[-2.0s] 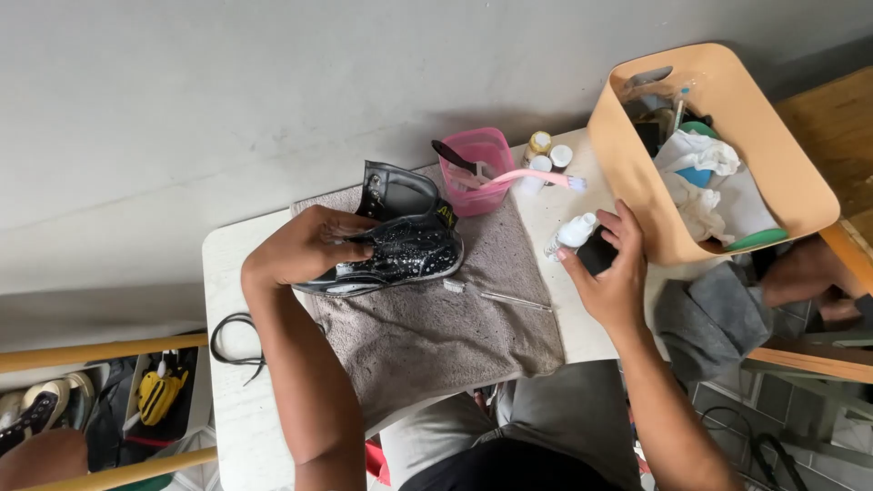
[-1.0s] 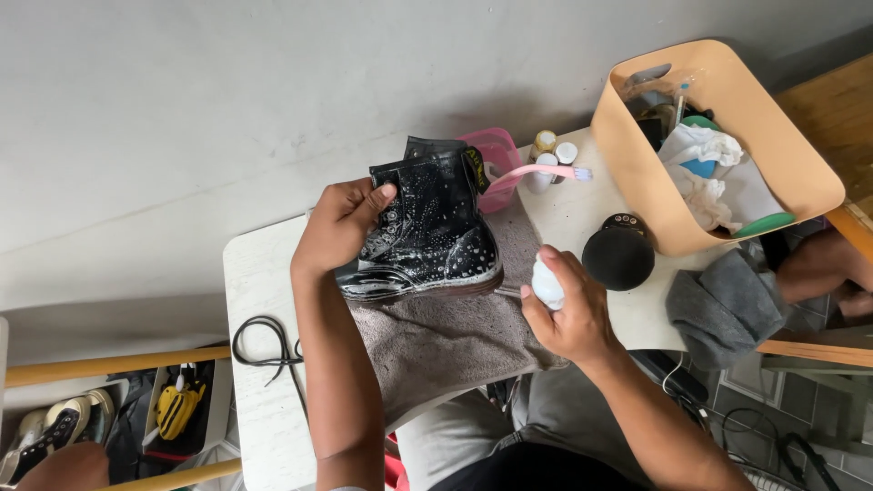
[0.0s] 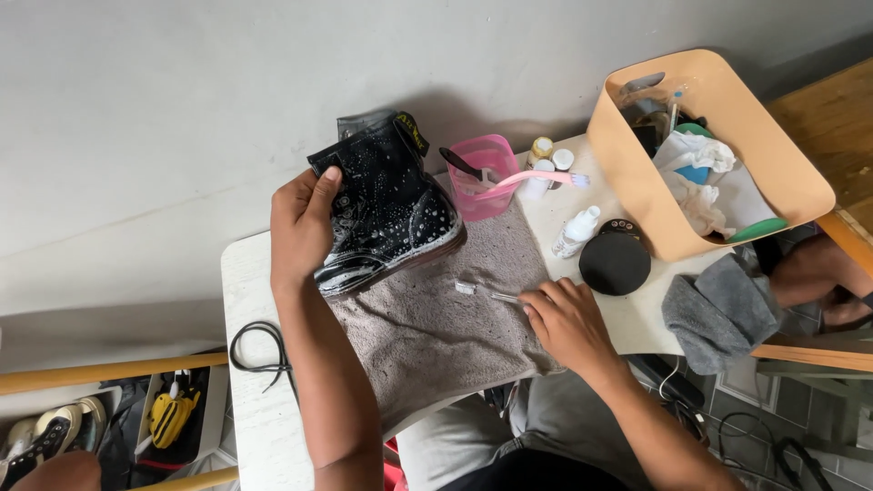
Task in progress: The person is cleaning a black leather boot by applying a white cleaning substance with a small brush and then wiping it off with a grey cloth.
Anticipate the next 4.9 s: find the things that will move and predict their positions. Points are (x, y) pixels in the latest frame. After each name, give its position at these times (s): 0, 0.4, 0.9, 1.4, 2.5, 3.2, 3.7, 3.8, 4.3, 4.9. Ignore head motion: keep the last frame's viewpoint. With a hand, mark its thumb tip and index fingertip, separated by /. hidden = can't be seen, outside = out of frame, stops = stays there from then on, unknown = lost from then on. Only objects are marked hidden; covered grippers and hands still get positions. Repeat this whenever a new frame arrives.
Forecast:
black leather boot: (382, 218) (379, 236) (375, 259) (386, 275) (394, 268) stops
clear-handled toothbrush: (499, 295) (520, 199) (492, 201) (492, 220) (465, 278) (489, 269) (471, 297) (469, 277) (470, 245) (440, 290)
left hand: (326, 171)/(335, 210) (334, 185)/(333, 223) (348, 203)/(343, 235) (376, 222)/(365, 251) (389, 205)/(382, 235) stops
right hand: (528, 310)/(520, 301) (550, 221)/(552, 215) (519, 209)/(514, 201) (538, 230)/(534, 228) (494, 274)/(487, 273) (517, 274)/(509, 272) (500, 294)/(491, 293) (500, 287)/(492, 282) (500, 259)/(492, 251) (469, 291)/(466, 296)

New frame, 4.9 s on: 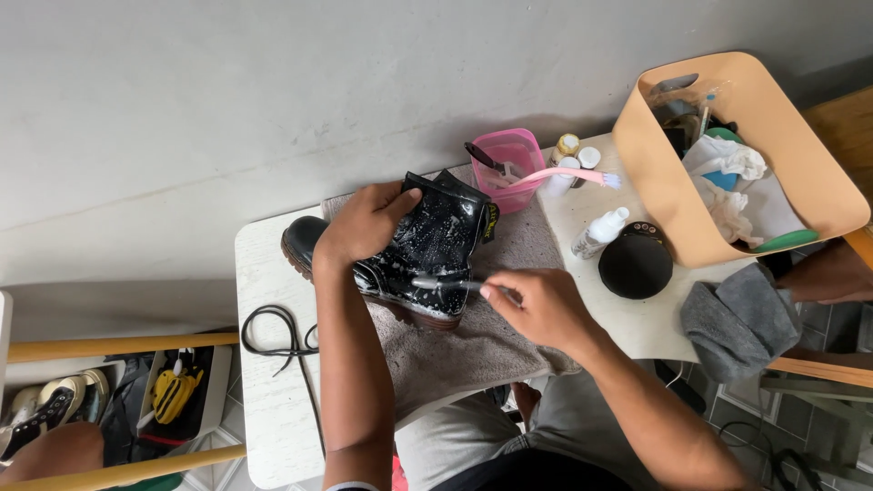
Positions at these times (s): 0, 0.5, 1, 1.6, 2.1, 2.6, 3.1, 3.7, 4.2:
black leather boot: (412, 259) (409, 262) (405, 262) (403, 265) (403, 268) (403, 267) (405, 272) stops
clear-handled toothbrush: (464, 285) (488, 256) (501, 239) (471, 234) (466, 222) (448, 230) (440, 228) (440, 236) (456, 219)
left hand: (413, 192)/(403, 224) (404, 200)/(395, 230) (402, 202)/(395, 231) (399, 203)/(390, 232) (390, 224)/(401, 226) (389, 237)/(400, 230) (399, 259)/(399, 234) (406, 270)/(397, 248) (395, 257)/(385, 242)
right hand: (487, 287)/(483, 292) (510, 256)/(507, 270) (526, 247)/(520, 256) (494, 243)/(490, 255) (490, 236)/(492, 246) (469, 235)/(473, 248) (460, 235)/(465, 247) (460, 240)/(463, 254) (480, 232)/(484, 242)

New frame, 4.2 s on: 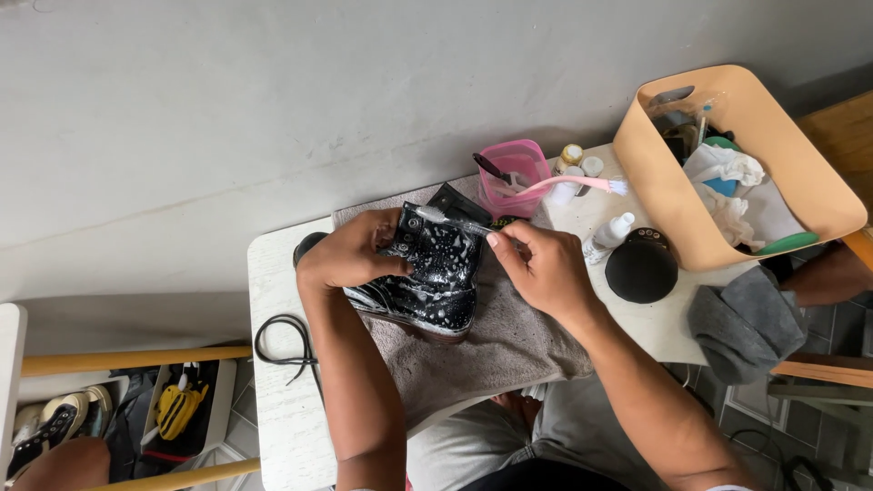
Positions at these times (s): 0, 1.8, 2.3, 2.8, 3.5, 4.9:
black leather boot: (421, 280) (433, 229) (436, 232) (435, 234) (441, 249) (436, 245)
clear-handled toothbrush: (468, 226) (540, 296) stops
grey cloth: (746, 322) (746, 322) (759, 326) (670, 329) (531, 333) (536, 332)
left hand: (410, 263)/(400, 248) (422, 208)/(373, 225) (427, 205)/(387, 217) (429, 208)/(423, 196) (437, 238)/(445, 221) (432, 237)/(437, 217)
right hand: (494, 237)/(498, 247) (775, 328)/(805, 305) (839, 341)/(825, 335) unknown

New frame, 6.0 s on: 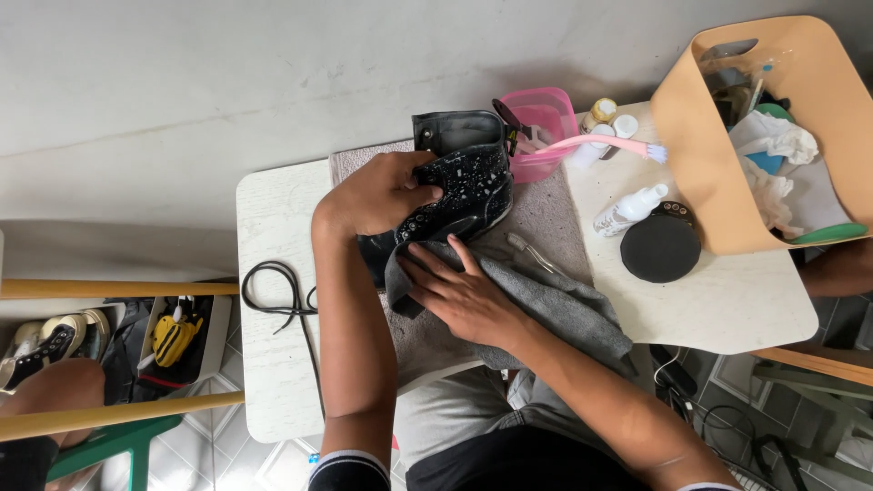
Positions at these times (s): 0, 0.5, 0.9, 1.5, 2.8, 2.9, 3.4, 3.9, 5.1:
black leather boot: (436, 209) (436, 211) (435, 210) (439, 210) (419, 202) (425, 189) (411, 206) (422, 192) (420, 205)
grey cloth: (535, 303) (547, 297) (552, 305) (554, 307) (541, 262) (540, 262) (540, 264) (543, 262) (551, 266)
left hand: (432, 192)/(444, 164) (433, 196)/(440, 168) (433, 194)/(443, 170) (436, 198)/(441, 180) (423, 167)/(433, 181) (416, 167)/(427, 180) (421, 129)/(437, 184) (402, 133)/(426, 187) (425, 185)/(439, 189)
right hand: (439, 296)/(408, 288) (451, 263)/(493, 225) (469, 282)/(467, 260) (451, 302)/(424, 287) (418, 275)/(424, 211) (417, 294)/(421, 232) (405, 252)/(436, 205) (433, 236)/(429, 226) (447, 240)/(447, 228)

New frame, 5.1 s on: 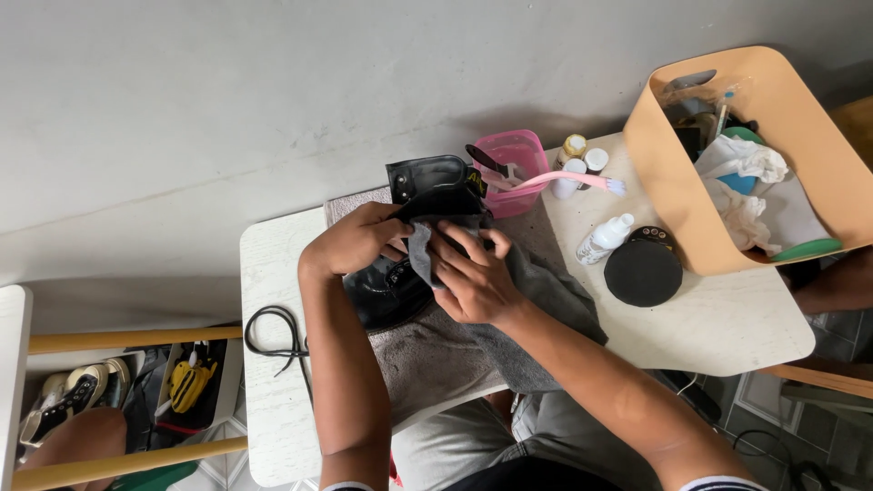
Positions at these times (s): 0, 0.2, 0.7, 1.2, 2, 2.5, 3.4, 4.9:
black leather boot: (405, 245) (405, 251) (412, 249) (416, 249) (425, 239) (421, 240) (414, 244) (384, 249)
left hand: (408, 228)/(424, 229) (409, 226)/(424, 228) (403, 219)/(415, 216) (413, 234)/(427, 233) (407, 216)/(422, 212) (406, 217)/(421, 210) (395, 216)/(413, 209) (346, 218)/(365, 215)
right hand: (431, 278)/(431, 266) (426, 257)/(452, 240) (470, 272)/(476, 256) (469, 250)/(461, 220) (408, 332)/(389, 308) (409, 309)/(389, 302) (523, 236)/(525, 223) (450, 245)/(458, 221)

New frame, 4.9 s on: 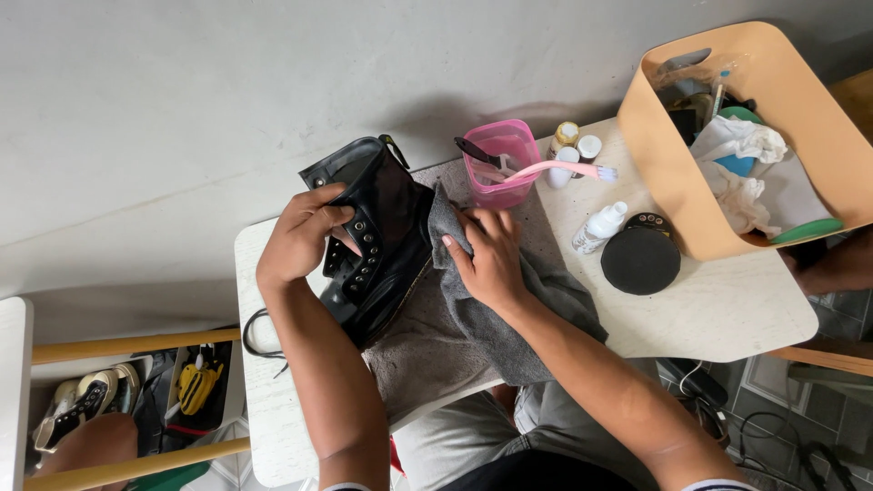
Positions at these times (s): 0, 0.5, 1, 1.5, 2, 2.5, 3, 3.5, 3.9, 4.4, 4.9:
black leather boot: (378, 245) (383, 236) (385, 237) (394, 267) (394, 267) (394, 267) (385, 254) (339, 287) (403, 314) (423, 317) (419, 288)
grey cloth: (518, 297) (519, 300) (515, 302) (584, 286) (587, 391) (752, 388) (785, 418) (729, 377) (731, 372) (547, 328) (517, 346)
left hand: (338, 216)/(357, 212) (364, 197)/(384, 195) (372, 198)/(390, 201) (446, 259)/(444, 206) outside/(632, 458) (334, 254)/(314, 245) (321, 174)/(344, 167) (302, 232)/(256, 245) (386, 251)/(359, 278) (414, 306)/(418, 277) (402, 310)/(402, 255)
right hand: (445, 239)/(452, 214) (427, 292)/(403, 279) (415, 334)/(401, 336) (613, 260)/(629, 240) (637, 453)/(620, 394) outside outside outside outside (493, 307)/(468, 285) (456, 392)/(428, 366)

